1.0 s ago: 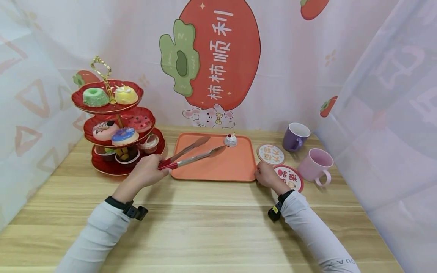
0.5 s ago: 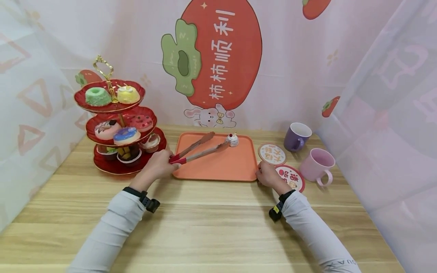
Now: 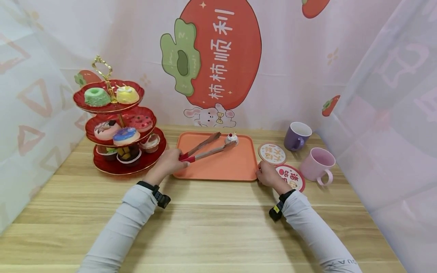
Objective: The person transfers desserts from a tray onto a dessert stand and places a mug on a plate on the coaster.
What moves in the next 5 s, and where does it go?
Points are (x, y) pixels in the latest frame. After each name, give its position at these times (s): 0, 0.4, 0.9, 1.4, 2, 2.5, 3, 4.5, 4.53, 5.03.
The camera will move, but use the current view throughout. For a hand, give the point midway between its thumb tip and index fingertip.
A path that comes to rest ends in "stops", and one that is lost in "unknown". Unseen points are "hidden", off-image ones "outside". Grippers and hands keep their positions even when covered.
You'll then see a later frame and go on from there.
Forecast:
metal tongs with red handle: (203, 150) (208, 150) (210, 149) (208, 149) (207, 150) (199, 151) (193, 152) (148, 151) (147, 152) (133, 154)
white cake with cherry: (231, 140) (231, 140) (231, 139) (232, 138) (232, 139) (227, 138) (223, 139) (191, 131) (191, 131) (179, 130)
left hand: (182, 163) (187, 162) (189, 161) (188, 161) (187, 162) (177, 164) (169, 166) (120, 170) (119, 170) (103, 173)

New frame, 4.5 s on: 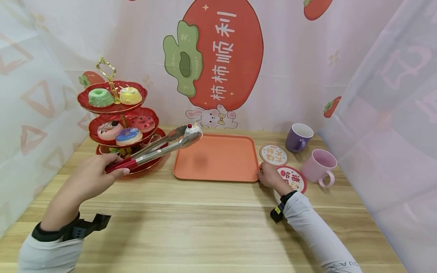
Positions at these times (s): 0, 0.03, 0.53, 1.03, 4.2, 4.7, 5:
metal tongs with red handle: (150, 151) (150, 152) (136, 154) (115, 146) hidden hidden hidden
white cake with cherry: (193, 131) (193, 131) (181, 131) (164, 120) (114, 104) stops
left hand: (123, 170) (122, 170) (106, 172) (83, 166) unknown

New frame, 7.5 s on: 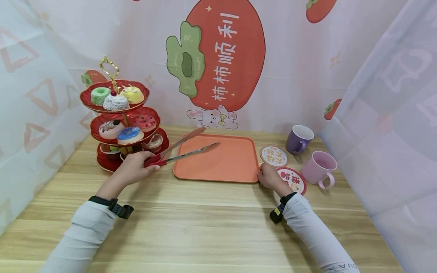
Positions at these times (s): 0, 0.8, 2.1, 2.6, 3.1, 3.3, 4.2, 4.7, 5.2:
metal tongs with red handle: (179, 151) (190, 154) (207, 155) stops
left hand: (152, 164) (166, 165) (186, 165) (186, 168) (186, 167) (187, 164) (184, 165) (185, 177) (184, 187)
right hand: (256, 173) (256, 174) (256, 174) (256, 174) (256, 173) (256, 173) (264, 174) (277, 175) (293, 184)

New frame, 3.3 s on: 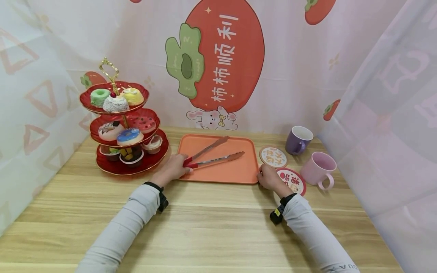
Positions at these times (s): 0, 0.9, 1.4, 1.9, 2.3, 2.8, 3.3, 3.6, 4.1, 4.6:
red-rimmed round coaster: (291, 183) (291, 183) (291, 183) (291, 183) (291, 183) (291, 183) (285, 182) (286, 182) (284, 181) (278, 173)
left hand: (187, 165) (183, 166) (184, 178) (184, 188) (185, 193) (184, 195) (183, 192) (181, 191) (180, 192) (187, 194)
right hand: (256, 174) (263, 175) (277, 176) (292, 184) (295, 188) (294, 189) (299, 188) (301, 186) (301, 183) (292, 174)

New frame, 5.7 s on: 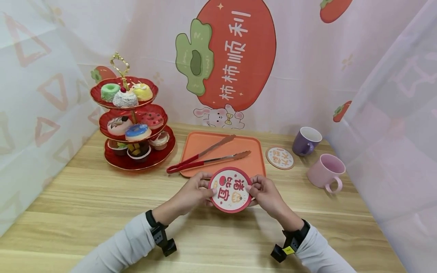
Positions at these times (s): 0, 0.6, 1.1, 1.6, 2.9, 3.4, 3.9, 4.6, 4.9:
red-rimmed round coaster: (231, 190) (223, 191) (192, 187) (159, 183) hidden hidden (110, 191) stops
left hand: (212, 185) (204, 186) (174, 182) (140, 179) unknown
right hand: (244, 187) (236, 188) (242, 191) (254, 189) (273, 187) (272, 188) (277, 187) (305, 183) (320, 181)

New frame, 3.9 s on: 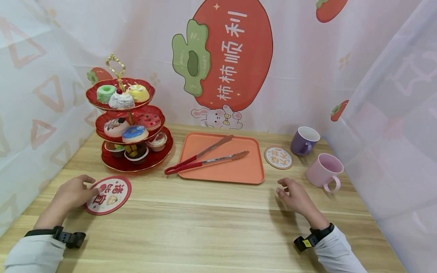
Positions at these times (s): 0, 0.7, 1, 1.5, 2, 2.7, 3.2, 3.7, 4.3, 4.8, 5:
pink mug: (325, 171) (325, 171) (325, 171) (325, 171) (325, 171) (325, 170) (322, 169) (300, 165) (276, 167) (249, 176) (241, 179)
right hand: (276, 187) (303, 182) (318, 180) (337, 183) (329, 182) (330, 182) (329, 181) (311, 178) (288, 180) (265, 185) (256, 188)

